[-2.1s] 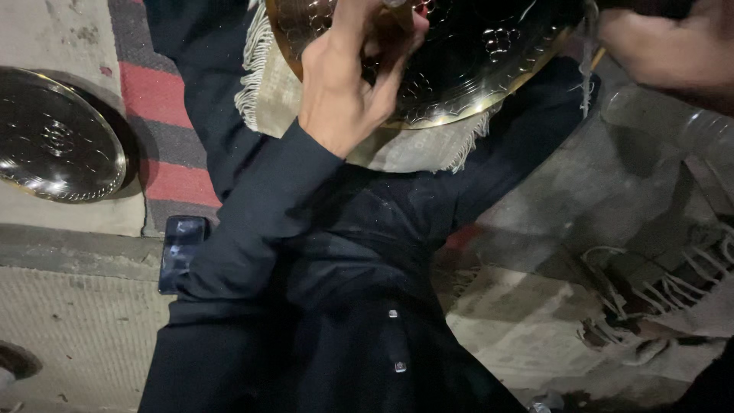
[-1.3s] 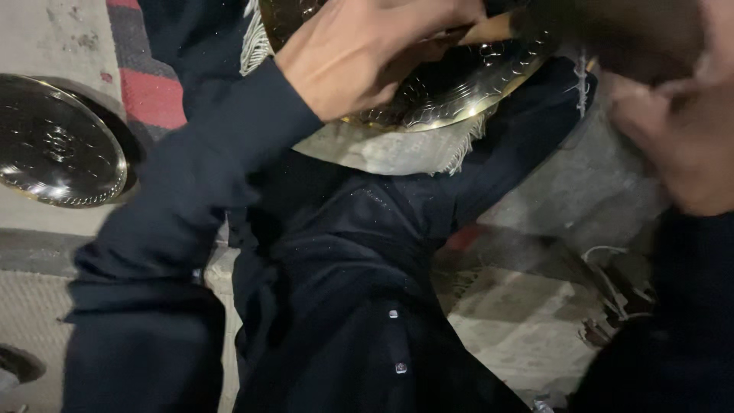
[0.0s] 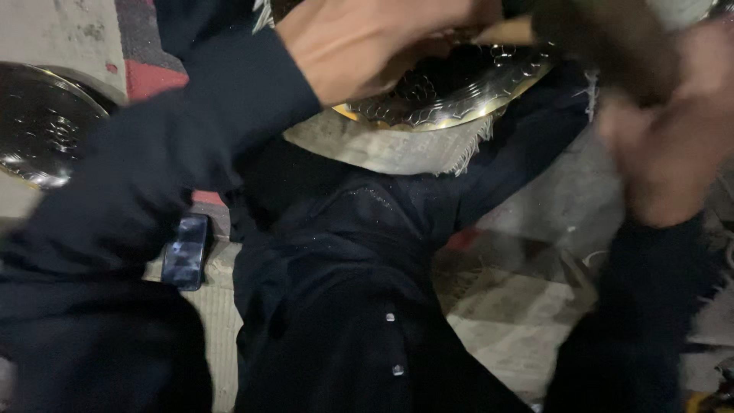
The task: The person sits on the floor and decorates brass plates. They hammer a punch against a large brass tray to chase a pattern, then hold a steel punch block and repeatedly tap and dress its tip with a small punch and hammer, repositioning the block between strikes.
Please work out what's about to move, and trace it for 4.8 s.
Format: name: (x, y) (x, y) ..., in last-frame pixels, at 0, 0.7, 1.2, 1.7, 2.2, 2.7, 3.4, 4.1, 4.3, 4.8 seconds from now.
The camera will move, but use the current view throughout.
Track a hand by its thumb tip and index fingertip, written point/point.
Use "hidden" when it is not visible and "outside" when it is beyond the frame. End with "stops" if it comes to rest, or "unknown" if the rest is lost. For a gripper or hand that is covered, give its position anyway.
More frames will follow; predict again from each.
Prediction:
wooden-handled punch: (499, 33) (378, 11) (367, 14) (393, 0) (503, 82) (495, 82) (487, 22) (389, 13) (365, 21) outside
dark wooden mallet bar: (608, 44) hidden hidden hidden (625, 133) (621, 144) (696, 45) (669, 23) (662, 17) (643, 2)
left hand: (423, 41)/(479, 8) (410, 42)/(383, 6) (413, 42)/(381, 14) (409, 35)/outside (453, 71)/(502, 63) (461, 61)/(494, 57) (408, 37)/(449, 4) (394, 44)/(382, 14) (392, 45)/(357, 25) (425, 31)/outside
right hand: (592, 92)/(641, 65) (599, 63)/(634, 34) (606, 55)/(638, 34) (609, 51)/(636, 40) (527, 121)/(538, 130) (535, 122)/(550, 133) (611, 77)/(648, 62) (610, 55)/(640, 34) (610, 51)/(637, 31) (595, 50)/(620, 30)

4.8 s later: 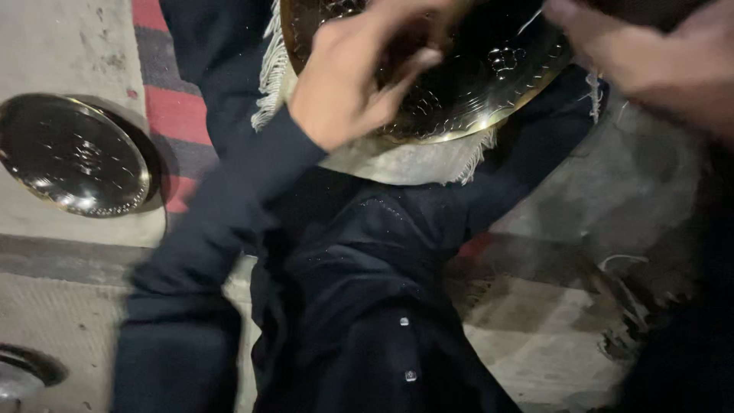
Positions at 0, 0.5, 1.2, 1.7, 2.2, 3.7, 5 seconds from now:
wooden-handled punch: (436, 17) (491, 109) (489, 98) (429, 51) (439, 41) (473, 63) (466, 56)
dark wooden mallet bar: (642, 11) (620, 139) (630, 141) (553, 34) (595, 42) (614, 70) (643, 63)
left hand: (424, 53)/(438, 2) (440, 83)/(500, 82) (437, 69)/(489, 70) (377, 76)/(415, 35) (403, 72)/(430, 31) (412, 64)/(453, 49) (414, 78)/(444, 46)
right hand: (597, 59)/(620, 39) (524, 151)/(550, 148) (530, 133)/(563, 132) (585, 101)/(618, 72) (571, 92)/(597, 67) (557, 115)/(578, 111) (585, 105)/(619, 61)

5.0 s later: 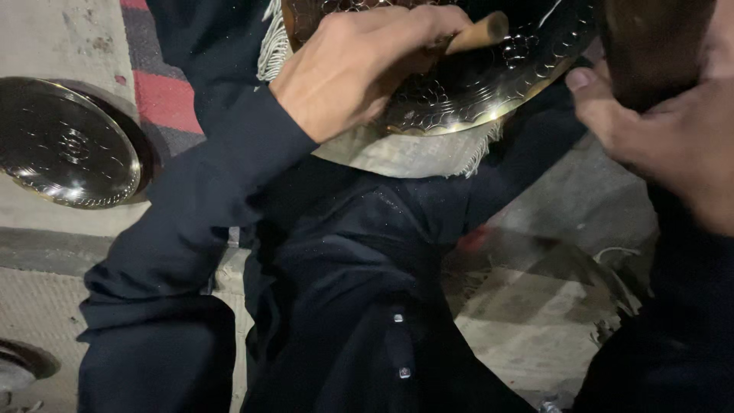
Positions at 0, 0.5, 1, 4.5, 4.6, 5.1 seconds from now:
wooden-handled punch: (474, 36) (476, 54) (449, 22) hidden (480, 23) (470, 22)
dark wooden mallet bar: (654, 46) (667, 62) (640, 83) (641, 43) (644, 42) (658, 33)
right hand: (592, 90)/(628, 44) (583, 104)/(625, 86) (547, 130)/(560, 133) (633, 70)/(643, 50) (631, 72)/(643, 50) (618, 84)/(644, 49)

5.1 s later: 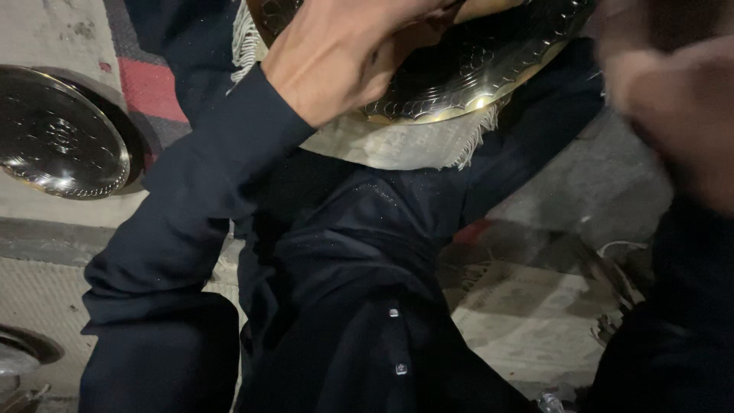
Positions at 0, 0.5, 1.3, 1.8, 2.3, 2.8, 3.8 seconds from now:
wooden-handled punch: (484, 8) (477, 7) (536, 35) (535, 69) (525, 67) outside (501, 1)
dark wooden mallet bar: (682, 21) (615, 17) (684, 107) (653, 144) (595, 84) (720, 12) (706, 34)
left hand: (396, 28)/outside (401, 23)/outside (475, 39)/(531, 20) (489, 39)/(544, 39) (474, 41)/(522, 30) (405, 21)/outside (438, 33)/outside
right hand: (635, 75)/(666, 37) (622, 72)/(666, 23) (603, 103)/(708, 99) (554, 117)/(582, 126) (564, 99)/(600, 99) (619, 71)/(666, 32) (591, 74)/(650, 32)

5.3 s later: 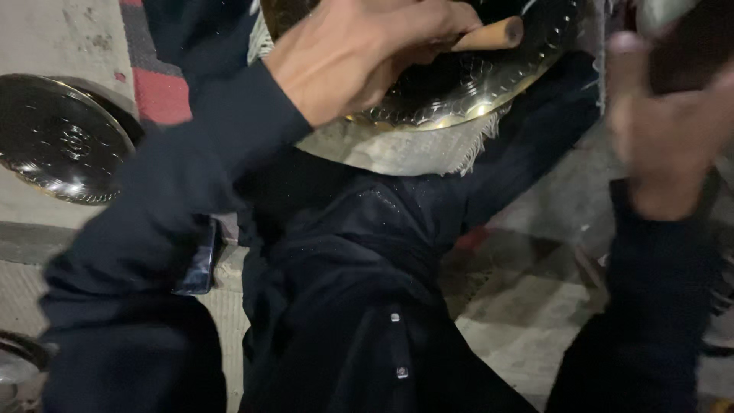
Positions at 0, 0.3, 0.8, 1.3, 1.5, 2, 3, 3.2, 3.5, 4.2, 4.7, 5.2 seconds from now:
wooden-handled punch: (484, 37) (470, 31) (373, 17) (404, 15) (472, 22) (479, 48) (455, 42) (436, 33) (408, 19) (456, 62) (487, 90) (500, 100)
dark wooden mallet bar: (694, 48) (670, 22) (640, 19) (605, 14) (629, 37) (584, 36) (564, 22) (542, 11) (636, 7) (510, 18) (658, 121) (573, 131)
left hand: (425, 46)/(460, 24) (397, 47)/(441, 21) (392, 61)/(370, 33) (412, 55)/(414, 9) (422, 61)/(452, 15) (412, 64)/(465, 29) (390, 60)/(436, 27) (401, 56)/(417, 22) (394, 60)/(397, 24) (404, 68)/(433, 41) (428, 74)/(489, 69) (430, 67)/(488, 62)
right hand: (640, 73)/(672, 34) (669, 43)/(662, 31) (646, 39)/(645, 24) (616, 55)/(626, 30) (604, 75)/(621, 45) (623, 83)/(658, 41) (610, 86)/(630, 50) (606, 83)/(625, 46) (611, 76)/(634, 35) (608, 85)/(641, 44) (546, 121)/(564, 122) (511, 148)/(537, 144)

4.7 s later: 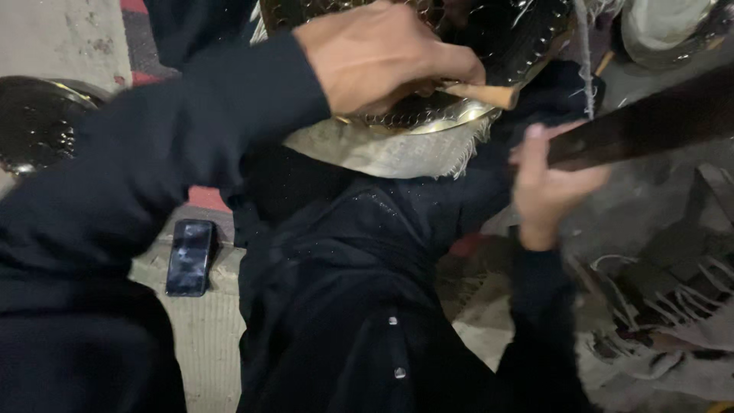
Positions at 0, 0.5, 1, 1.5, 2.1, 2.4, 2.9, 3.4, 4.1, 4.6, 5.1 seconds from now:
large engraved brass tray: (424, 29) (424, 29) (424, 29) (424, 29) (424, 29) (424, 29) (424, 29) (424, 29) (417, 10) outside (46, 41)
wooden-handled punch: (478, 93) (491, 103) (469, 46) (439, 42) (410, 33) (406, 38) (472, 74) (477, 126) outside hidden hidden
dark wooden mallet bar: (642, 124) (563, 135) (632, 54) (541, 38) (625, 17) (647, 12) (565, 50) (551, 137) (536, 227) (454, 252) (454, 252)
left hand: (421, 78)/(480, 73) (424, 71)/(479, 66) (413, 69)/(454, 32) (387, 58)/(422, 21) (402, 71)/(398, 35) (395, 75)/(394, 37) (423, 82)/(467, 52) (432, 86)/(482, 98) outside outside outside
right hand: (536, 124)/(554, 126) (503, 151)/(528, 147) (586, 96)/(606, 70) (605, 83)/(626, 68) (606, 71)/(625, 53) (599, 69)/(621, 52) (579, 90)/(622, 77) (501, 150)/(517, 156) (503, 219)/(514, 222) (545, 38)/(580, 8) (599, 134)/(643, 94)

